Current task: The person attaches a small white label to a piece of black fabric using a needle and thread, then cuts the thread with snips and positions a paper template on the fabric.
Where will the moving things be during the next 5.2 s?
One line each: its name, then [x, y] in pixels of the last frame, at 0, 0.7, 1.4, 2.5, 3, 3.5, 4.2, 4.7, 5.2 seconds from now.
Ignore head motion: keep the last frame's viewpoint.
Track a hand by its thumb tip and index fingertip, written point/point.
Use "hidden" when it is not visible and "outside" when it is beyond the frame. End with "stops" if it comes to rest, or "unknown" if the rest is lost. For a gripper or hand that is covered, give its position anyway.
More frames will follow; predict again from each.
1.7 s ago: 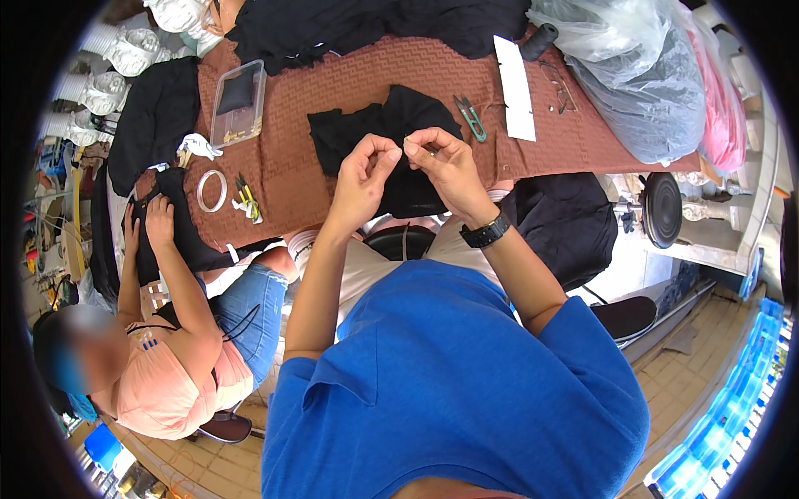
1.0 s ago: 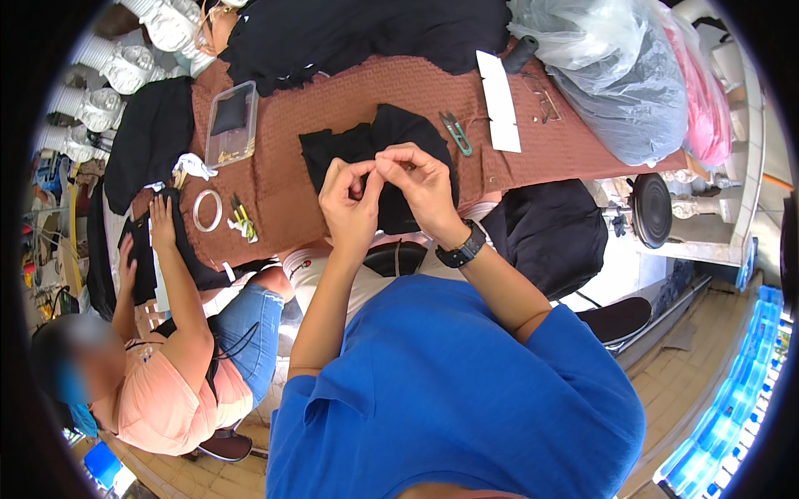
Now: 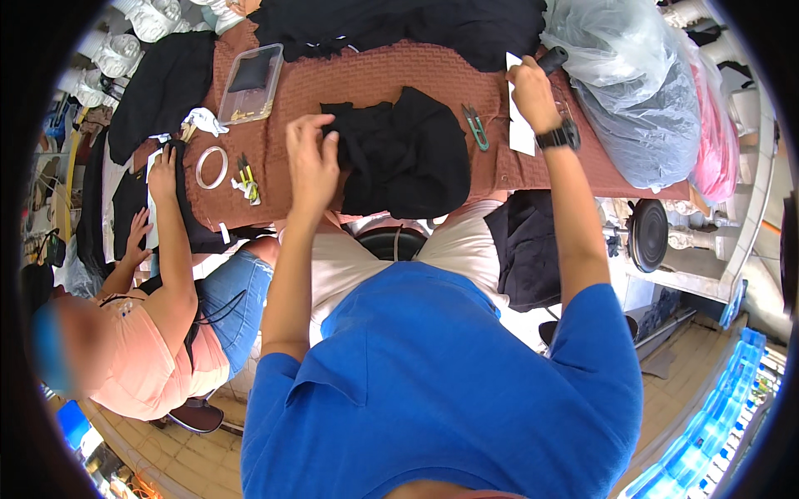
black fabric panel: [399, 152] [399, 152] [399, 152] [372, 127] [370, 89] [378, 54] [382, 140] [375, 134] [375, 134]
left hand: [339, 139]/[336, 121] [326, 143]/[328, 119] [328, 143]/[327, 116] [280, 125]/[305, 116] [187, 62]/[222, 50] [184, 37]/[190, 32] [273, 199]/[274, 187] [438, 179]/[436, 158] [434, 135]/[428, 109]
right hand: [511, 79]/[509, 79] [500, 78]/[500, 68] [489, 77]/[505, 74] [442, 84]/[421, 87] [556, 20]/[531, 7] outside [503, 179]/[505, 171] [443, 114]/[440, 110] [442, 116]/[442, 115]

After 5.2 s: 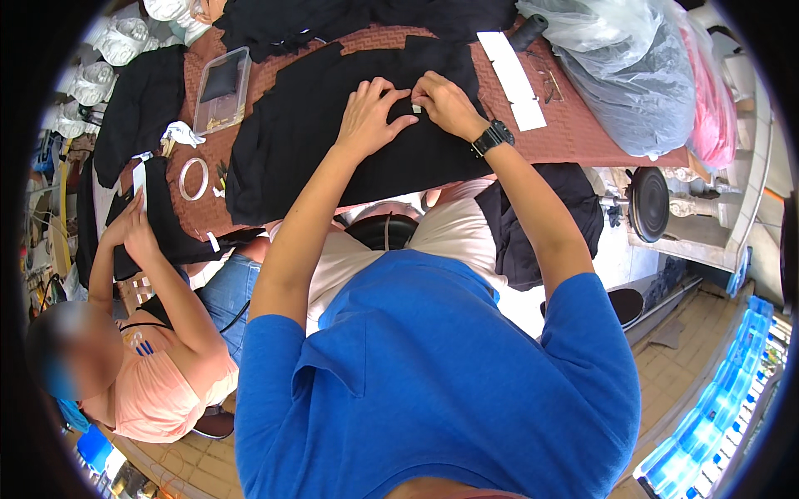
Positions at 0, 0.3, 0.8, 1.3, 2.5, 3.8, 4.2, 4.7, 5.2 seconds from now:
small piece of white tape: [417, 107] [415, 105] [416, 108] [418, 107] [431, 83] [241, 95] stops
left hand: [413, 117]/[405, 91] [411, 124]/[396, 93] [416, 127]/[407, 91] [417, 127]/[409, 92] [412, 111]/[408, 102] [322, 171]/[316, 161] [302, 186]/[297, 176] [301, 172]/[295, 160] [411, 140]/[402, 99]
right hand: [420, 97]/[420, 96] [424, 97]/[424, 95] [419, 99]/[418, 96] [423, 105]/[424, 97] [438, 107]/[441, 82] [243, 97]/[252, 91] [241, 98]/[249, 91] [283, 108]/[291, 81] [437, 127]/[441, 105]

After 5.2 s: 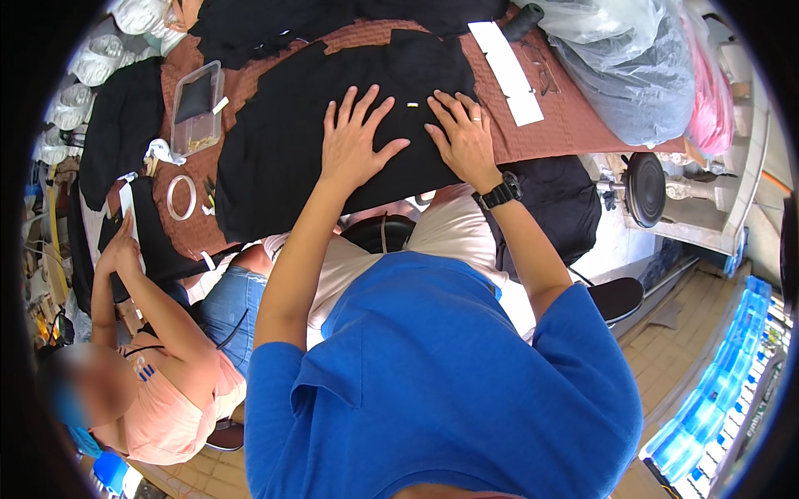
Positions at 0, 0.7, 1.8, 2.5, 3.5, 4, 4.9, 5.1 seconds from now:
black fabric panel: [352, 131] [352, 131] [277, 177] [335, 135] outside [325, 2] [565, 228] [549, 209]
left hand: [404, 141]/[392, 98] [403, 171]/[402, 158] [252, 182]/[271, 159] [205, 173]/[227, 147] [95, 53]/[115, 36] unknown
right hand: [430, 126]/[434, 102] [459, 139]/[468, 134] [334, 170]/[338, 163] [424, 10]/[404, 7] unknown

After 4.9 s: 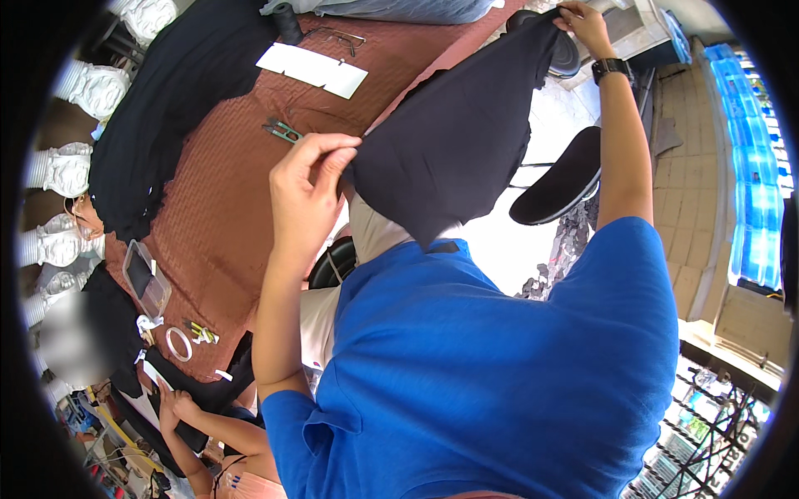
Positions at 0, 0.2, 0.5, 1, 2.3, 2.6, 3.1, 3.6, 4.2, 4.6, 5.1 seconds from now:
black fabric panel: [449, 143] [464, 134] [459, 140] [417, 173] stops
black fabric panel: hidden hidden hidden [157, 105] [130, 142] [68, 173] [166, 280] [255, 229] [233, 239] [190, 327] [268, 227]
green thread snips: [283, 131] [283, 131] [283, 131] [283, 131] [283, 131] [283, 131] [287, 129] [291, 128] [335, 101] stops
left hand: [352, 154]/[358, 146] [425, 199]/[436, 194] [468, 231]/[479, 227] [229, 167]/[221, 162] [76, 193]/[84, 171] unknown
right hand: [569, 11]/[566, 6] [570, 21]/[569, 14] [564, 84]/[567, 78] [373, 80]/[374, 72] [107, 199]/[105, 189] unknown

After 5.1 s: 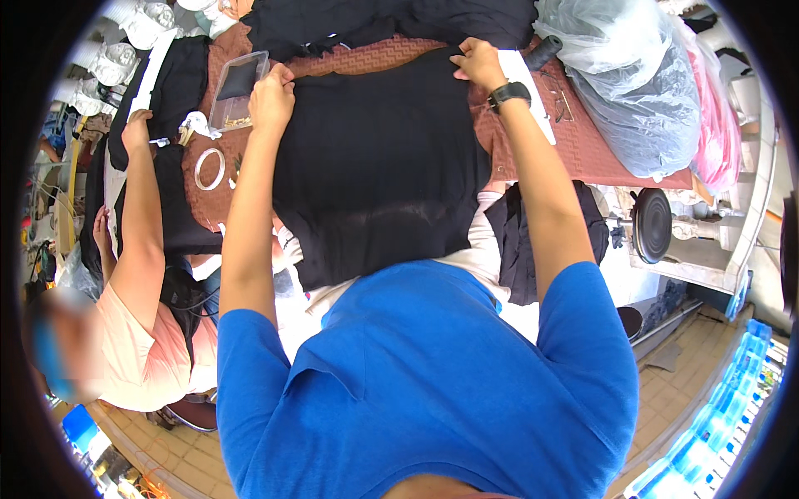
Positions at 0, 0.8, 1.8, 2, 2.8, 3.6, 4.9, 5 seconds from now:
black fabric panel: [381, 168] [370, 137] [374, 153] [378, 146] [384, 128] [392, 138] [397, 127] [397, 127]
left hand: [291, 86]/[289, 76] [286, 229]/[284, 227] [294, 95]/[282, 95] [285, 83]/[277, 79] [450, 115]/[445, 83] [300, 75]/[296, 75] [447, 69]/[445, 67] [445, 56]/[443, 63]
right hand: [454, 60]/[461, 55] [502, 193]/[499, 200] [461, 88]/[463, 76] [464, 68]/[465, 56] [468, 65]/[466, 47] [411, 101]/[423, 70] [522, 82]/[534, 80] [515, 91]/[535, 83]

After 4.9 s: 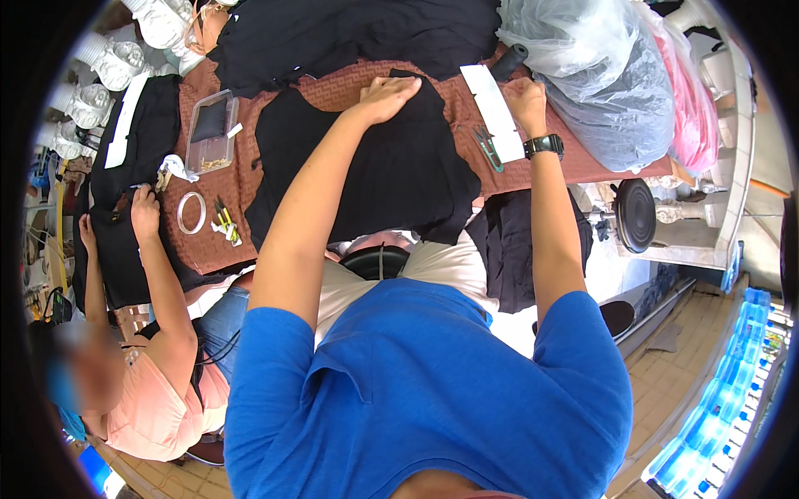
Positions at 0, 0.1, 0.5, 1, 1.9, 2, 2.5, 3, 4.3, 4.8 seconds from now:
white notched paper template: [493, 112] [496, 114] [497, 109] [425, 137] [392, 130] [394, 126] [392, 122] stops
left hand: [420, 85]/[418, 83] [417, 72]/[416, 78] [408, 62]/[412, 76] [385, 42]/[400, 60] [396, 188]/[393, 148] [396, 184]/[393, 144] [395, 178]/[391, 137] [389, 168]/[380, 130] [387, 177]/[379, 137] [386, 177]/[380, 138]
right hand: [497, 91]/[509, 87] [490, 101]/[510, 91] [499, 98]/[506, 95] [437, 111]/[436, 97] [397, 92]/[400, 75] [396, 90]/[401, 74] [394, 92]/[396, 79] stops

